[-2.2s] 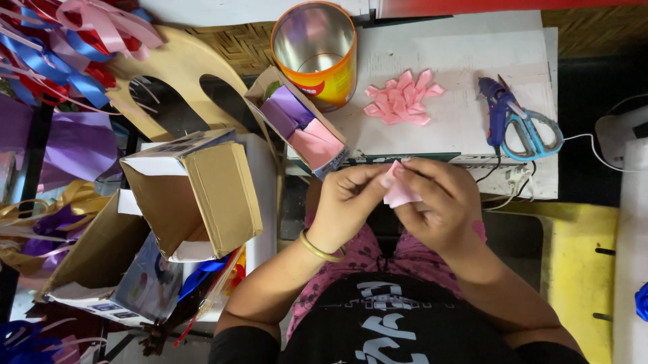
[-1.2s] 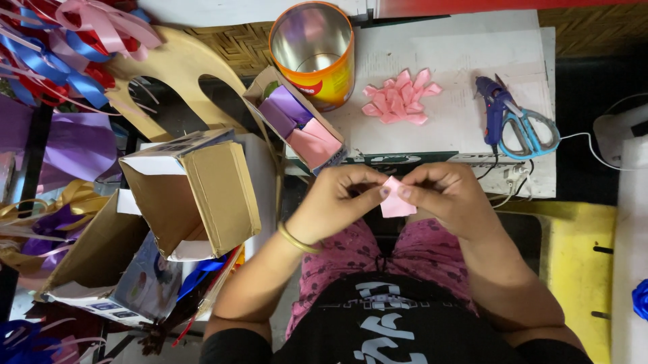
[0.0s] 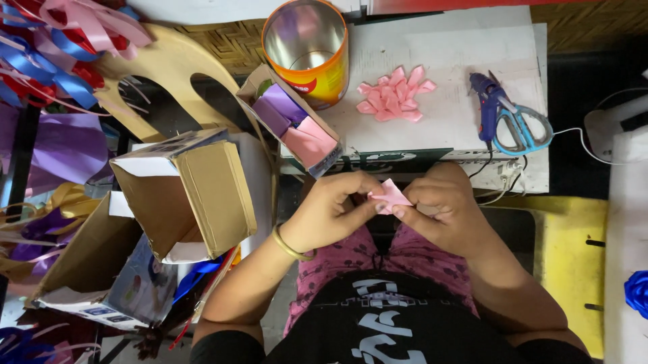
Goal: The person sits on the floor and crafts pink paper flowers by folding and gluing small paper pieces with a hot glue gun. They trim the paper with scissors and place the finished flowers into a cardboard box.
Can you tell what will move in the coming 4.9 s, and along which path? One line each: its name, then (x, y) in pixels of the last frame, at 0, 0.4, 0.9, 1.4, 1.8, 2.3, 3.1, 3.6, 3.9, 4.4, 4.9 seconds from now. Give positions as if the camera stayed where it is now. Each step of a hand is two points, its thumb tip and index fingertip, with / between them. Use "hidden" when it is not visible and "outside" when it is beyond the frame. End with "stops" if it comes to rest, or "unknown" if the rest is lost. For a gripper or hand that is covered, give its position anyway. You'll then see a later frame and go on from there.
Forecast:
pink ribbon piece: (392, 196) (386, 192) (391, 188) (397, 188) (396, 188) (390, 183) (388, 188) (389, 187) (390, 188) (406, 206) (407, 214)
blue hot glue gun: (488, 103) (488, 103) (500, 108) (502, 216) (504, 217) (502, 216) (504, 125) (487, 94) (493, 108) stops
left hand: (382, 203)/(384, 194) (372, 193)/(374, 193) (375, 191)/(378, 190) (382, 192)/(389, 193) (381, 192)/(386, 194) (372, 190)/(379, 191) (379, 188)/(368, 176) (384, 188)/(375, 163) (386, 189)/(378, 167) (408, 207)/(407, 185) (408, 198)/(410, 197)
right hand: (388, 210)/(406, 220) (480, 135)/(501, 135) (479, 119)/(476, 113) (457, 221)/(471, 209) (457, 221)/(470, 209) (458, 220)/(471, 209) (486, 136)/(484, 135) (468, 106)/(491, 98) (463, 156)/(467, 155) (413, 201)/(421, 191) (413, 204)/(416, 205)

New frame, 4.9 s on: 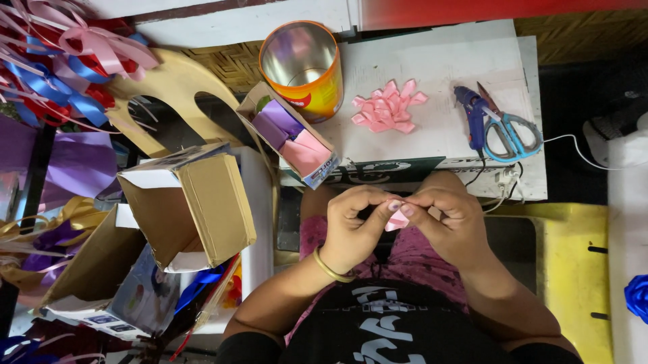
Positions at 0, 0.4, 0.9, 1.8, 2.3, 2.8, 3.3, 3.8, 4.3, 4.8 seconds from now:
pink ribbon piece: (397, 216) (401, 202) (385, 189) (366, 170) (370, 172) (367, 172) (371, 178) (376, 182) (387, 196) (390, 203)
blue hot glue gun: (474, 115) (474, 115) (474, 115) (460, 178) (442, 196) (439, 198) (480, 97) (465, 111) stops
left hand: (398, 200)/(399, 200) (407, 212)/(399, 183) (383, 191)/(386, 172) (362, 165)/(368, 168) (365, 168)/(371, 169) (365, 167)/(371, 170) (366, 172)/(373, 175) (370, 176)/(376, 181) (382, 189)/(388, 196) (392, 201)/(396, 205)
right hand: (403, 207)/(406, 208) (409, 203)/(408, 188) (453, 167)/(456, 159) (434, 195)/(450, 175) (428, 209)/(447, 191) (428, 211)/(447, 198) (470, 103)/(478, 109) (496, 157)/(514, 154) (404, 215)/(403, 210) (405, 206)/(408, 202)

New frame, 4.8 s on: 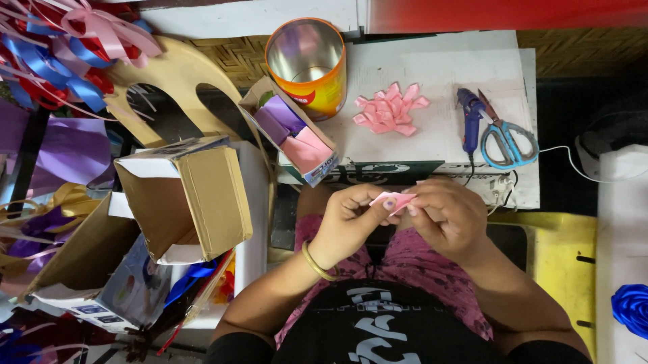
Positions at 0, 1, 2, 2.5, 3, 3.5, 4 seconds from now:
pink ribbon piece: (394, 202) (385, 191) (373, 171) (372, 173) (371, 174) (370, 174) (380, 193)
blue hot glue gun: (471, 117) (471, 117) (449, 198) (446, 197) (447, 193) (494, 114) (470, 95)
left hand: (396, 200)/(400, 205) (385, 195)/(384, 194) (374, 171)/(372, 167) (373, 174)/(372, 171) (372, 176)/(372, 172) (371, 178)/(369, 173) (382, 197)/(380, 183)
right hand: (408, 206)/(411, 202) (512, 145)/(523, 134) (442, 218)/(452, 198) (437, 211)/(451, 201) (435, 207)/(452, 197) (486, 130)/(478, 130) (457, 108)/(473, 109)

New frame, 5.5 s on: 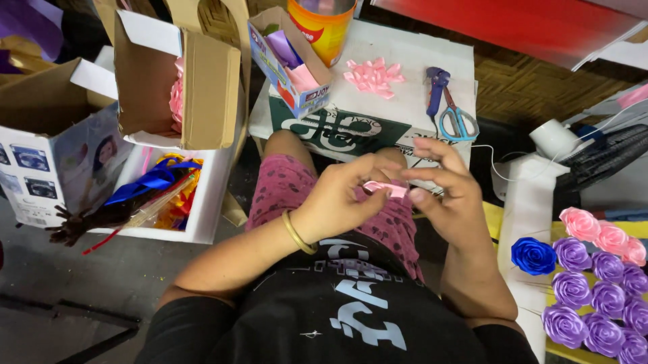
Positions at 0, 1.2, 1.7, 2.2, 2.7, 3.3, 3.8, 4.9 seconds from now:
pink ribbon piece: (388, 189) (383, 198) (373, 182) (371, 164) (362, 165) (369, 175) (368, 174) (359, 157)
light blue scissors: (453, 114) (453, 114) (453, 114) (451, 114) (476, 146) (403, 219) (399, 211) (446, 119)
left hand: (390, 192)/(398, 180) (384, 203)/(391, 189) (375, 186)/(381, 179) (372, 166)/(378, 163) (372, 168)/(375, 167) (378, 178)/(379, 183) (379, 176)/(380, 178) (360, 159)/(362, 146)
right hand: (409, 190)/(403, 175) (391, 203)/(397, 204) (430, 191)/(399, 159) (448, 119)/(462, 117) (475, 149)/(475, 153) (408, 252)/(393, 197) (399, 246)/(388, 202) (452, 123)/(459, 121)

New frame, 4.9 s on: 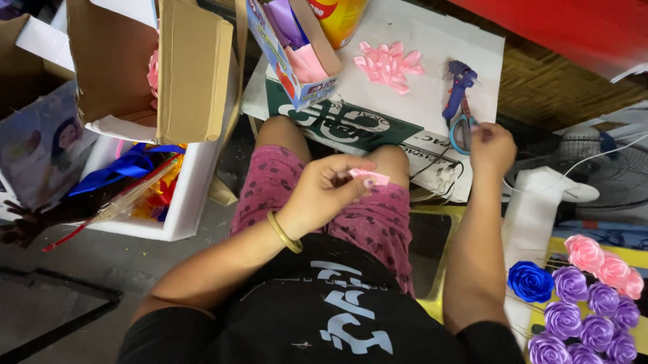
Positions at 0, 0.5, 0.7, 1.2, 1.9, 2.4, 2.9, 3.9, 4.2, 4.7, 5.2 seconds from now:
pink ribbon piece: (370, 178) (378, 190) (376, 191) (382, 138) hidden hidden hidden hidden hidden hidden hidden
pink ribbon piece: hidden hidden hidden hidden hidden (381, 125) (395, 181) (395, 192) (391, 198) (405, 190) (405, 192)
left hand: (371, 181)/(375, 165) (375, 191)/(382, 176) (368, 187)/(374, 179) (351, 124)/(351, 118) (305, 48)/(306, 55) (363, 120)/(372, 117) (348, 118)/(360, 121) (385, 191)/(380, 197) (384, 180)/(376, 194) (396, 178)/(398, 186) (400, 183)/(398, 188)
right hand: (472, 129)/(480, 128) (387, 190)/(388, 198) (382, 194)/(386, 202) (394, 139)/(392, 135) (397, 176)/(398, 175) (417, 179)/(412, 176) (415, 178)/(418, 166) (404, 192)/(407, 180) (411, 196)/(400, 188) (412, 190)/(409, 181) (410, 185)/(410, 180)

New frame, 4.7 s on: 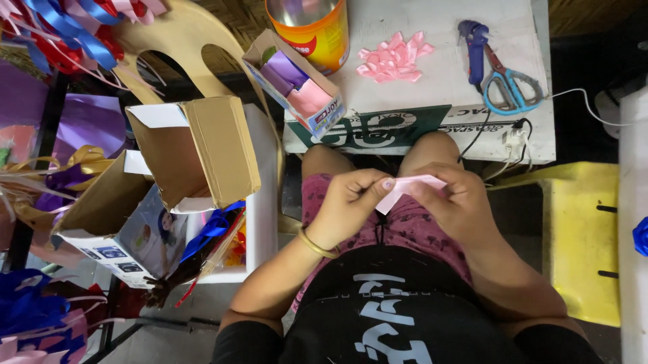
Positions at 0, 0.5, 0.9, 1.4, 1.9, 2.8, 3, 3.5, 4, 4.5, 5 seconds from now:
pink ribbon piece: (403, 188) (402, 191) (399, 193) (398, 193) (393, 189) (398, 197) (398, 212) (394, 176) (391, 188) (384, 182) (380, 177)
blue hot glue gun: (474, 50) (474, 50) (474, 50) (474, 50) (474, 50) (474, 50) (474, 50) (474, 50) (474, 50) (474, 50) (513, 29)
left hand: (391, 180)/(397, 186) (395, 183)/(396, 188) (389, 185)/(394, 187) (389, 192)/(393, 188) (382, 177)/(392, 178) (388, 186)/(397, 182) (383, 204)/(391, 193) (379, 184)/(381, 192) (384, 197)/(388, 187) (376, 186)/(378, 184) (370, 182)/(372, 178)
right hand: (408, 186)/(406, 178) (403, 183)/(402, 178) (403, 187)/(408, 177) (401, 184)/(404, 174) (388, 190)/(388, 174) (402, 188)/(405, 187) (394, 203)/(396, 199) (392, 198)/(402, 189) (397, 198)/(409, 206) (478, 60)/(505, 57) (495, 53)/(503, 54)

